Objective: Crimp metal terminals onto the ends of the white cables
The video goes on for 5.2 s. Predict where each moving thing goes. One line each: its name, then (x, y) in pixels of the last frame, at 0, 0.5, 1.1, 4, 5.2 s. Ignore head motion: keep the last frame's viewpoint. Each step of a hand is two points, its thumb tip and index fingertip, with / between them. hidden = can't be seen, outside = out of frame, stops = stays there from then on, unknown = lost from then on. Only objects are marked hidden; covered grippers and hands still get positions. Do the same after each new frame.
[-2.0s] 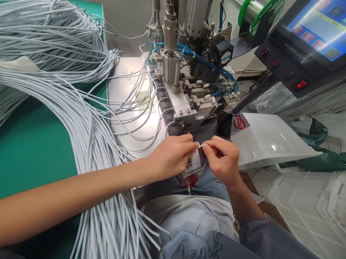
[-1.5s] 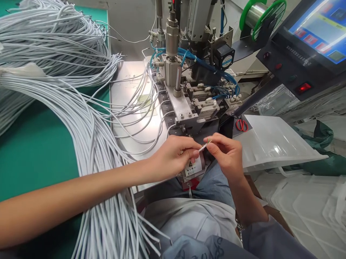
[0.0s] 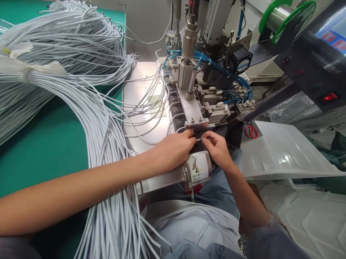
white cable: (198, 140) (198, 141) (198, 141) (178, 130) (178, 130)
left hand: (187, 145)/(190, 147) (186, 148)/(194, 144) (185, 148)/(194, 144) (225, 236)/(217, 219) (210, 161)/(212, 164)

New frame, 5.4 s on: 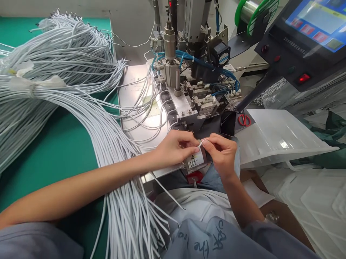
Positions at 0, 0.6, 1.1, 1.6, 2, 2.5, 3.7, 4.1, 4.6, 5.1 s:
white cable: (200, 145) (198, 140) (190, 132) (190, 131) (189, 132) (184, 133) (171, 122) stops
white cable: hidden hidden hidden hidden hidden hidden (204, 145) (199, 143) (199, 142) (197, 142)
left hand: (200, 148)/(198, 151) (195, 142)/(196, 147) (184, 136)/(184, 140) (181, 139)/(187, 135) (181, 138)/(187, 135) (171, 142)/(172, 148) (204, 150)/(206, 155) (196, 145)/(202, 150) (198, 147)/(199, 151) (196, 145)/(198, 151)
right hand: (203, 141)/(199, 146) (201, 135)/(200, 143) (194, 132)/(194, 135) (193, 131)/(193, 134) (191, 129)/(193, 133) (200, 127)/(202, 135) (212, 147)/(208, 147) (203, 145)/(201, 150) (202, 142)/(199, 146) (200, 140)/(197, 146)

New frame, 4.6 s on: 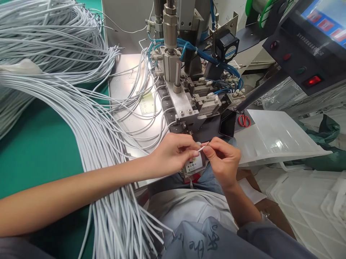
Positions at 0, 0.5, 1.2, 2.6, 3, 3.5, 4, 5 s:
white cable: (201, 149) (199, 148) (195, 136) (190, 133) (185, 135) (179, 127) (171, 124) (171, 124)
white cable: hidden hidden hidden hidden hidden hidden (160, 200) (208, 158)
left hand: (199, 152)/(200, 156) (196, 149)/(198, 156) (189, 142)/(188, 147) (182, 139)/(186, 137) (171, 141)/(170, 148) (171, 132)/(175, 135) (212, 181)/(206, 182) (207, 166)/(206, 172)
right hand: (203, 146)/(199, 151) (201, 144)/(197, 150) (199, 135)/(194, 140) (191, 130)/(193, 134) (191, 129)/(196, 136) (141, 212)/(138, 202) (171, 200)/(168, 192) (207, 159)/(204, 160)

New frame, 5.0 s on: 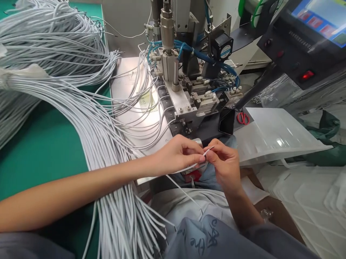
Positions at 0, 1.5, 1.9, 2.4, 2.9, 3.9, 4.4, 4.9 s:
white cable: (207, 152) (200, 147) (199, 143) (199, 141) (200, 140) (191, 131) stops
left hand: (206, 160)/(205, 166) (189, 145)/(191, 152) (198, 147)/(200, 152) (195, 144)/(198, 148) (195, 143)/(197, 148) (181, 137)/(187, 136) stops
right hand: (205, 153)/(203, 153) (201, 147)/(207, 157) (202, 143)/(199, 146) (204, 141)/(202, 141) (204, 138)/(204, 141) (191, 130)/(192, 133) (191, 128)/(191, 130) (191, 126)/(188, 130)

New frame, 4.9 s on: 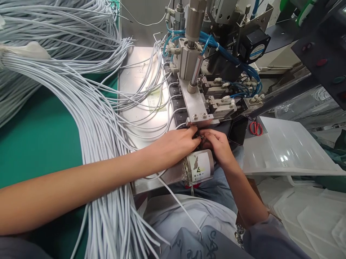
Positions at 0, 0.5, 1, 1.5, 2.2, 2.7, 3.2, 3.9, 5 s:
white cable: (201, 139) (201, 138) (190, 134) (180, 126) stops
white cable: hidden hidden hidden hidden (220, 170) (216, 167) (217, 168) (212, 157) (207, 141)
left hand: (191, 144)/(196, 143) (191, 144)/(196, 142) (175, 144)/(177, 148) (225, 209)/(227, 173) (216, 170)/(219, 179) (207, 165)/(212, 175) (209, 166)/(210, 178) (207, 158)/(211, 165) (203, 147)/(200, 153)
right hand: (203, 133)/(199, 136) (200, 135)/(202, 139) (228, 149)/(222, 156) (210, 195)/(206, 194) (220, 172)/(217, 169) (217, 168)/(218, 173) (219, 169)/(220, 175) (217, 158)/(214, 166) (210, 141)/(206, 148)

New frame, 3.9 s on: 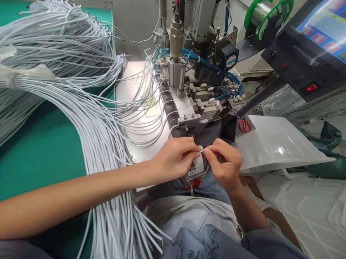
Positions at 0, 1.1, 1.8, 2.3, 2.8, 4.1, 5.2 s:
white cable: (202, 150) (197, 138) (192, 137) (193, 137) (193, 138) (187, 138) (176, 128)
left hand: (197, 151)/(202, 158) (193, 143)/(192, 149) (180, 145)/(188, 141) (183, 145)/(188, 143) (183, 144)/(188, 142) (171, 144)/(173, 150) (220, 201)/(219, 191)
right hand: (206, 150)/(204, 157) (200, 137)/(196, 144) (193, 135)/(195, 139) (194, 134)/(193, 136) (194, 134)/(194, 137) (203, 132)/(204, 140) unknown

